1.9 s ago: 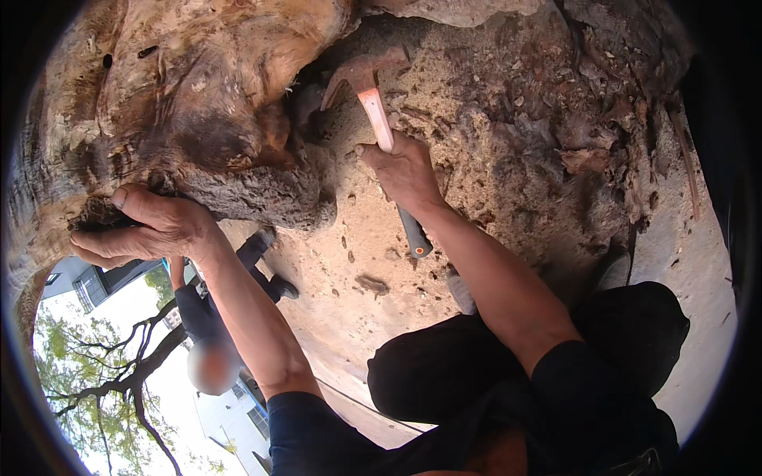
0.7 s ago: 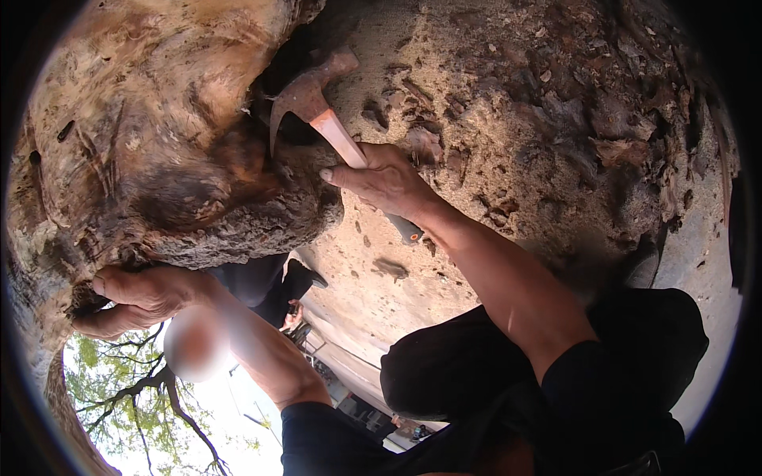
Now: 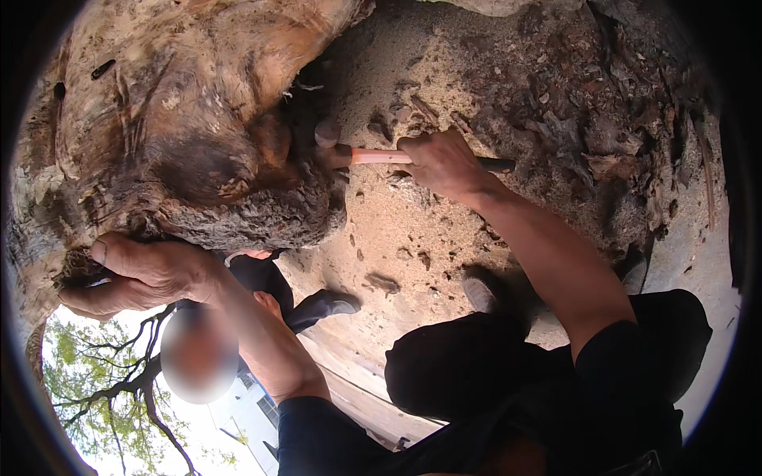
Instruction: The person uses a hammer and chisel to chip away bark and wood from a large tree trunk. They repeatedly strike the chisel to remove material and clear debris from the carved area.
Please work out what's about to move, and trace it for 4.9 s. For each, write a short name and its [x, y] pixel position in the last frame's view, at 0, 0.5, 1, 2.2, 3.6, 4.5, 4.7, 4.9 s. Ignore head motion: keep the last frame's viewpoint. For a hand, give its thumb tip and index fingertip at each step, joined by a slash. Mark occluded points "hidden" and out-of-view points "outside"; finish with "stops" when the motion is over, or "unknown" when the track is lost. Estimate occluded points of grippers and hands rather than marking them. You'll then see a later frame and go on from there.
claw hammer with pale handle and black grip: [391, 157] [388, 153] [366, 186] [342, 218] [362, 191] [378, 192] [384, 176] [410, 203]
left hand: [93, 243]/[61, 286] [95, 233]/[56, 276] [101, 228]/[60, 279] [101, 231]/[61, 281] [102, 219]/[62, 271] [99, 221]/[60, 273] [104, 220]/[61, 275] [102, 226]/[61, 281]
right hand: [396, 163]/[404, 159] [364, 176]/[364, 172] [348, 199]/[355, 223] [313, 233]/[331, 255] [354, 220]/[367, 230] [369, 222]/[382, 233] [384, 201]/[397, 206] [414, 218]/[426, 214]

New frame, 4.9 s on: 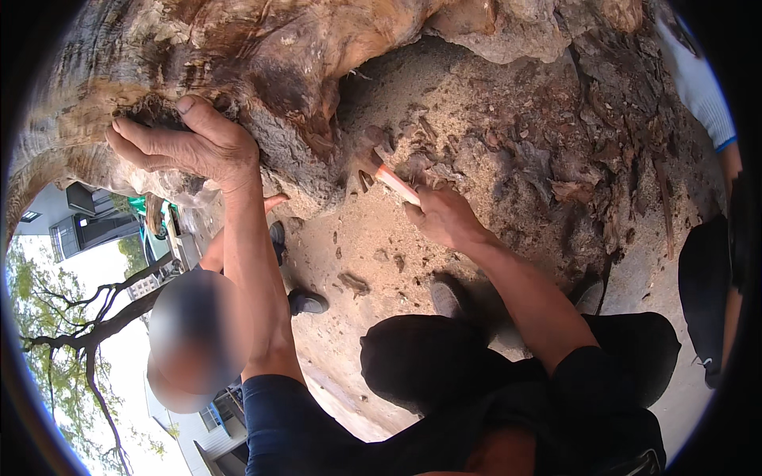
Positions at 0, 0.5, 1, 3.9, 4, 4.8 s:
claw hammer with pale handle and black grip: [405, 192] [384, 154] [394, 143] [461, 197] [448, 198] [464, 201]
left hand: [196, 90]/[115, 121] [196, 89]/[115, 119] [199, 88]/[115, 119] [223, 95]/[144, 108] [228, 137]/[162, 142] [348, 102]/[358, 105]
right hand: [406, 203]/[415, 205] [371, 164]/[379, 181] [382, 150]/[392, 149] [437, 214]/[444, 216] [433, 203]/[440, 209] [448, 204]/[452, 219]

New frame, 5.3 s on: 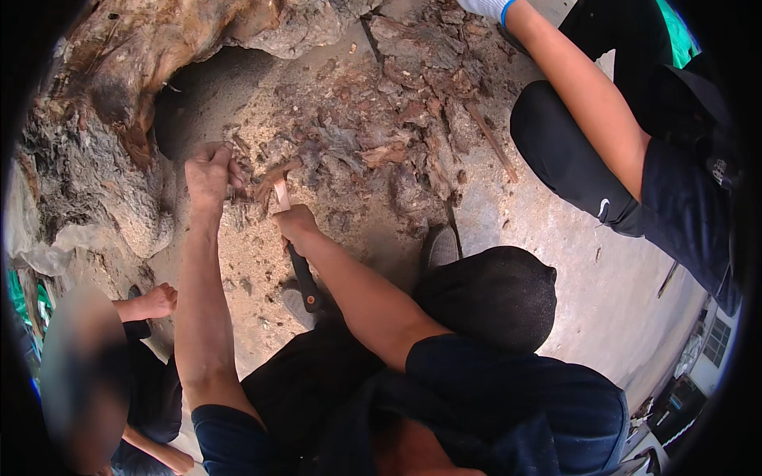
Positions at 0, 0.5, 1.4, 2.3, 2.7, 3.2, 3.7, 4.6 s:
claw hammer with pale handle and black grip: [286, 208] [257, 183] [211, 152] [48, 115] hidden [50, 120] [68, 125] [50, 94]
left hand: [227, 145]/[231, 144] [152, 143]/[146, 119] unknown
right hand: [275, 217]/[279, 225] [240, 196]/[244, 197] [189, 162]/[200, 173] unknown

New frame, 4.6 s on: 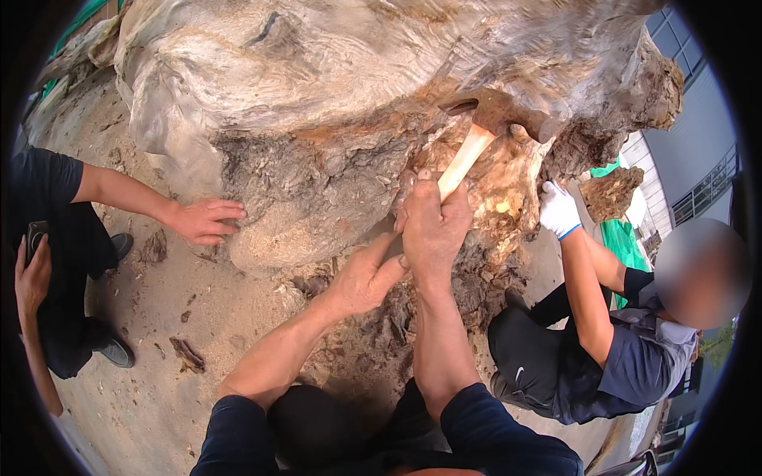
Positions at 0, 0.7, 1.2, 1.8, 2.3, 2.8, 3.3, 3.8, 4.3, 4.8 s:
claw hammer with pale handle and black grip: [445, 188] [427, 187] [422, 212] [426, 194] [420, 210] [411, 182] [404, 232] [425, 186] [412, 230] [426, 183]
left hand: [405, 251]/[401, 255] [395, 254]/[389, 247] [400, 280]/[389, 282] [395, 260]/[381, 260] [396, 284]/[382, 283] [389, 246]/[392, 256] [385, 295]/[377, 298] [393, 251]/[382, 244] [391, 296]/[376, 294] [394, 247]/[377, 251]
right hand: [416, 181]/[414, 187] [404, 183]/[405, 190] [401, 205]/[401, 218] [404, 185]/[404, 195] [399, 207]/[395, 215] [392, 180]/[396, 189] [388, 226]/[387, 235] [404, 179]/[403, 190] [392, 221]/[392, 230] [404, 179]/[402, 191]

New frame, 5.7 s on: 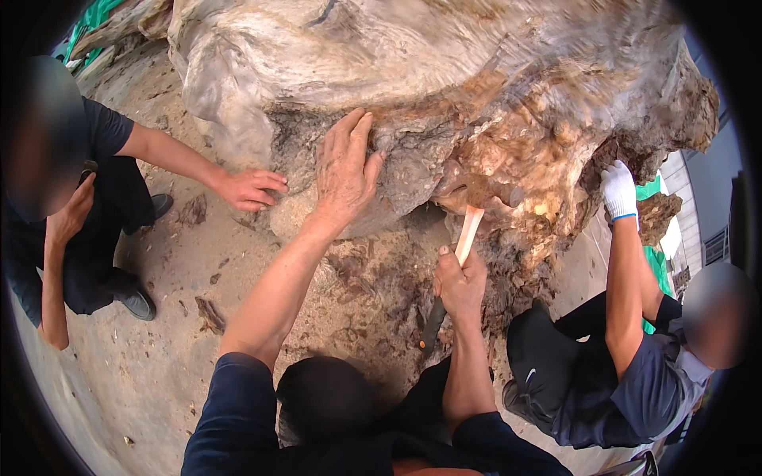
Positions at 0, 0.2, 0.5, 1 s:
claw hammer with pale handle and black grip: [461, 256] [452, 255] [448, 256] [410, 232]
left hand: [376, 158]/[370, 121] [378, 168]/[376, 126] [324, 140]/[341, 107] [363, 257]/[368, 256]
right hand: [443, 249]/[443, 253] [435, 249]/[435, 253] [430, 251]/[433, 263] [390, 223]/[391, 234]

